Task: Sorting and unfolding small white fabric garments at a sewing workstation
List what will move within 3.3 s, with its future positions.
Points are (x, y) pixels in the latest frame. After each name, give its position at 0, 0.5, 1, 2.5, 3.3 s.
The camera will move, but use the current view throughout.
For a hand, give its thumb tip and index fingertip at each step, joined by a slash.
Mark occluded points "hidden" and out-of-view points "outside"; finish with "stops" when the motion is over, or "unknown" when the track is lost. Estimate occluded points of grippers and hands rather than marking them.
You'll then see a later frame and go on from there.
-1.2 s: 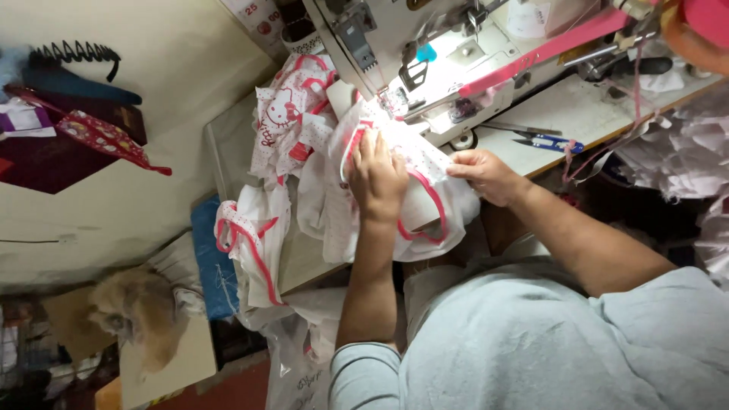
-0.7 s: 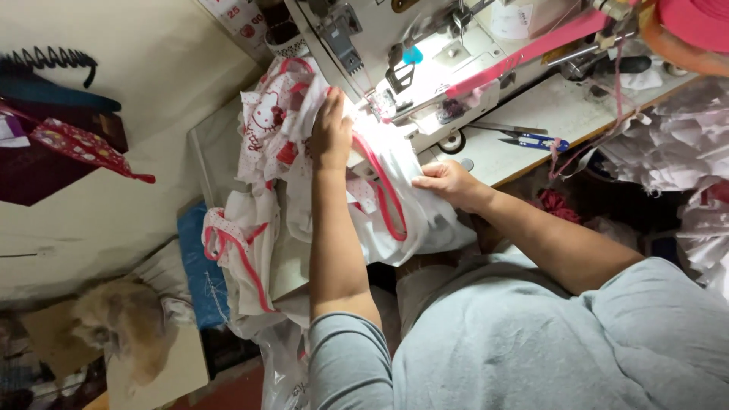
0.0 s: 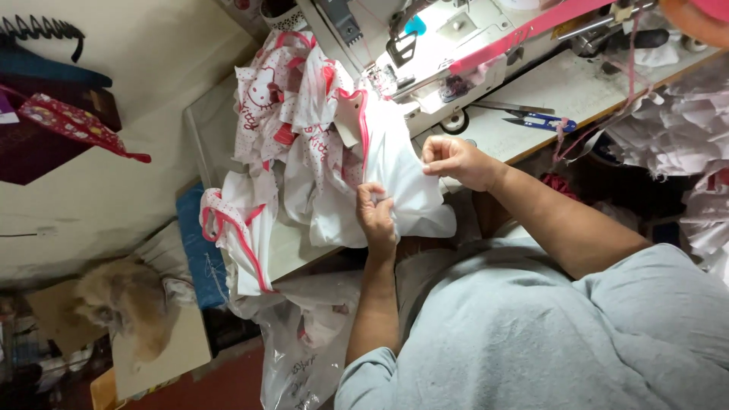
white garment with pink trim: (385, 173) (384, 164) (363, 139) (360, 173) (344, 156)
white printed garment with pink straps: (239, 228) (239, 228) (239, 228) (273, 354) (281, 283)
left hand: (390, 202)/(381, 195) (384, 179)/(388, 172) (345, 113)/(355, 114) (249, 379)/(240, 378) (284, 291)/(287, 284)
right hand: (420, 170)/(425, 164) (434, 157)/(425, 149) (410, 125)/(398, 117) (384, 210)/(369, 202) (327, 212)/(317, 195)

